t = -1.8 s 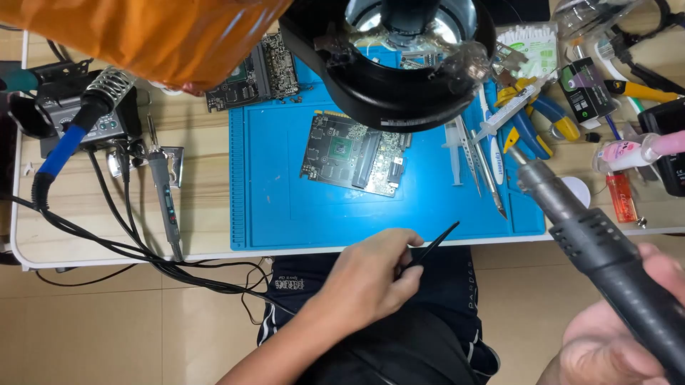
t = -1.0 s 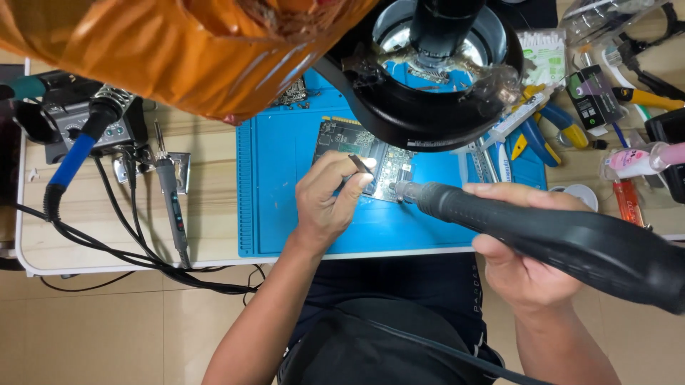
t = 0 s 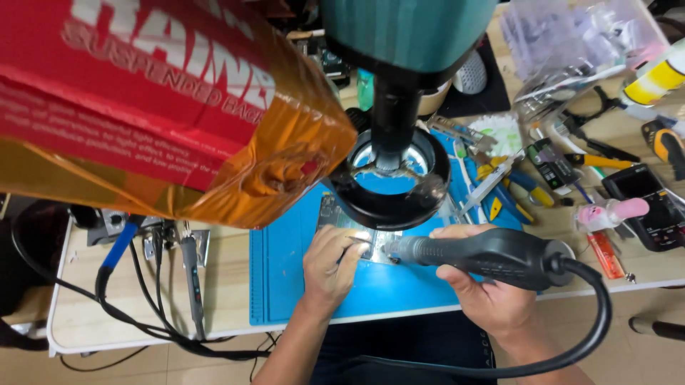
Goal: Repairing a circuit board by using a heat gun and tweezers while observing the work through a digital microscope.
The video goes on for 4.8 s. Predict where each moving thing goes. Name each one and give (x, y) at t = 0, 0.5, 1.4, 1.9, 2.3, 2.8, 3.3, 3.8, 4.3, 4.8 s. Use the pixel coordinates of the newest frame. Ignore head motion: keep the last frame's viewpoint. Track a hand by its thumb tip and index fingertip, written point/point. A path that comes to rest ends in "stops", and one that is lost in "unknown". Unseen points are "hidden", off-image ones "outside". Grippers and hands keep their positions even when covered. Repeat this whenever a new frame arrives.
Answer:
black hot air gun: (482, 255) (475, 249) (477, 255) (476, 254) (474, 250) (466, 243) (464, 246) (465, 245) (469, 247) (484, 250)
black tweezers: (359, 241) (357, 238) (350, 235) (352, 235) (353, 236) (351, 237) (351, 238) (349, 237) (343, 237) (339, 239)
left hand: (361, 240)/(367, 244) (360, 239)/(364, 243) (356, 240)/(358, 241) (359, 241)/(358, 244) (359, 241)/(359, 245) (358, 242)/(354, 251) (360, 243)/(361, 243) (357, 243)/(358, 233) (347, 243)/(351, 233) (348, 240)/(348, 233)
right hand: (443, 271)/(440, 240) (439, 266)/(437, 235) (432, 270)/(455, 229) (431, 270)/(438, 239) (429, 268)/(429, 239) (434, 263)/(431, 234) (435, 267)/(434, 237) (435, 265)/(436, 235) (440, 268)/(438, 236) (444, 264)/(465, 224)

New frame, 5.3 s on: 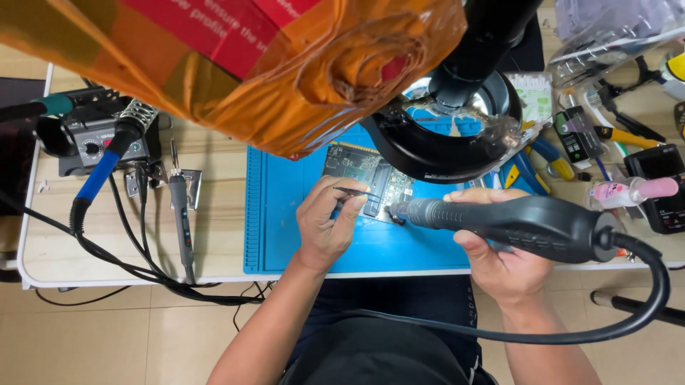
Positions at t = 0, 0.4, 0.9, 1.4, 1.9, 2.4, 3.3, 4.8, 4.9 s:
black tweezers: (352, 191) (358, 193) (364, 196) (366, 197) (367, 197) (368, 198) (367, 198) (360, 196) (360, 196)
left hand: (362, 198)/(365, 190) (364, 198)/(364, 199) (370, 199)/(372, 197) (372, 199)/(374, 199) (378, 197)/(376, 208) (374, 200)/(377, 202) (374, 201)/(375, 202) (368, 200)/(365, 207) (368, 201)/(368, 202)
right hand: (459, 236)/(468, 201) (467, 230)/(467, 198) (464, 228)/(466, 198) (463, 230)/(466, 199) (461, 228)/(490, 191) (469, 234)/(462, 201) stops

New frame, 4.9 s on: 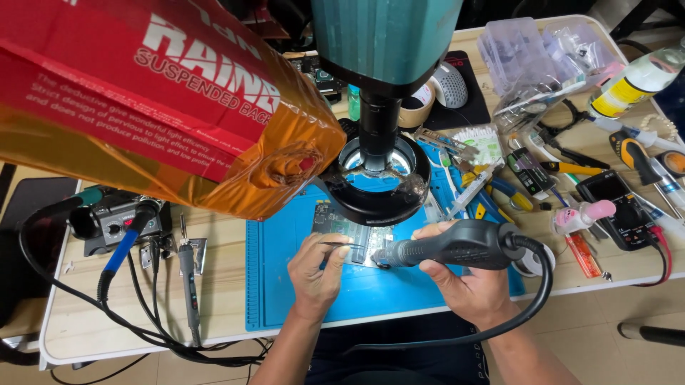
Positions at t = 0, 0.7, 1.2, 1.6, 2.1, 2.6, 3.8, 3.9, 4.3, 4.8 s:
black tweezers: (339, 244) (339, 246) (338, 244) (344, 246) (344, 247) (351, 248) (313, 285) (310, 295) (293, 282) (300, 282)
left hand: (346, 247)/(347, 249) (349, 248)/(351, 242) (346, 241)/(350, 240) (352, 246)/(355, 244) (353, 245)/(356, 245) (357, 249)/(359, 250) (332, 284)/(330, 274) (321, 296)/(318, 287) (298, 284)/(298, 278) (306, 286)/(306, 291)
right hand: (426, 264)/(420, 241) (426, 264)/(421, 240) (430, 255)/(444, 219) (427, 256)/(441, 224) (429, 254)/(444, 222) (434, 265)/(426, 240) (425, 261)/(424, 236) (422, 261)/(427, 233) (420, 258)/(422, 234) (417, 256)/(420, 235)

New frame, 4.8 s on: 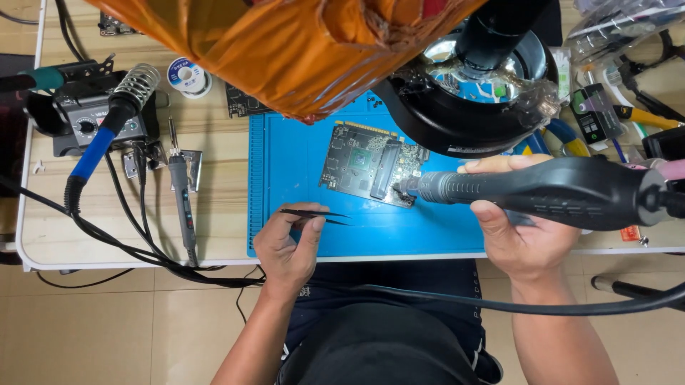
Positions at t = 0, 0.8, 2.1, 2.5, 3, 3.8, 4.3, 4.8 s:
left hand: (318, 219)/(318, 224) (319, 218)/(319, 222) (319, 218)/(320, 224) (320, 217)/(323, 218) (319, 217)/(322, 216) (319, 218)/(322, 216) (319, 217)/(323, 210) (319, 217)/(323, 208)
right hand: (473, 202)/(474, 175) (474, 198)/(474, 172) (481, 197)/(478, 172) (483, 204)/(487, 174) (481, 212)/(506, 176) (477, 207)/(482, 177) (485, 203)/(477, 174) (485, 203)/(477, 175)

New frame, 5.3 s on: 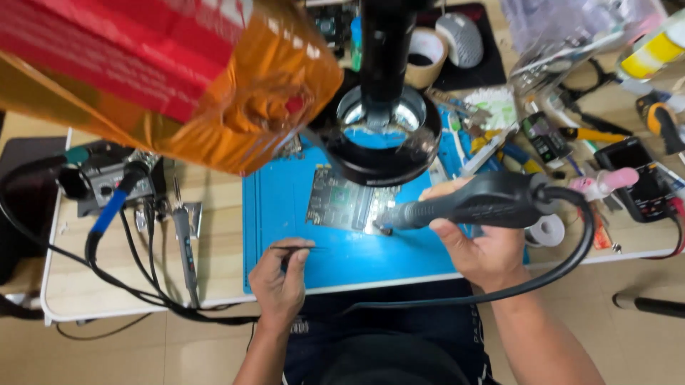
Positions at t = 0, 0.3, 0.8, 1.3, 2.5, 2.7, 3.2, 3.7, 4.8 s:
black hot air gun: (467, 205) (466, 207) (460, 205) (459, 205) (456, 206) (458, 205) (454, 208) stops
right hand: (437, 221)/(428, 199) (428, 226)/(424, 203) (421, 223)/(422, 197) stops

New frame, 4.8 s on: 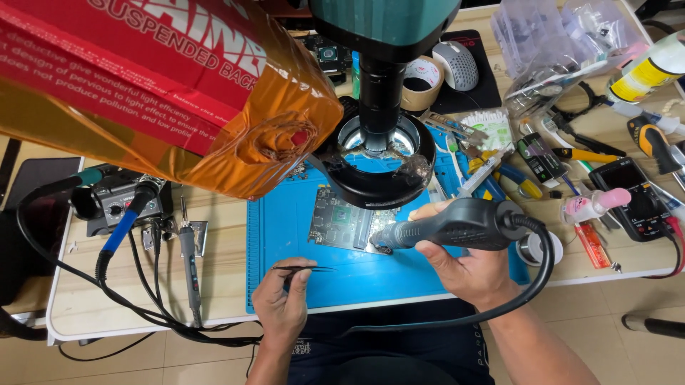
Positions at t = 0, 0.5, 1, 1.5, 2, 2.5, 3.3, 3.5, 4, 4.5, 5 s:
right hand: (420, 246)/(420, 220) (420, 244)/(420, 219) (423, 238)/(435, 202) (417, 240)/(432, 204) (416, 239)/(431, 201) (421, 245)/(417, 222) (424, 248)/(422, 223) (425, 245)/(423, 222) (426, 243)/(422, 221) (423, 245)/(418, 222) (417, 242)/(431, 206)

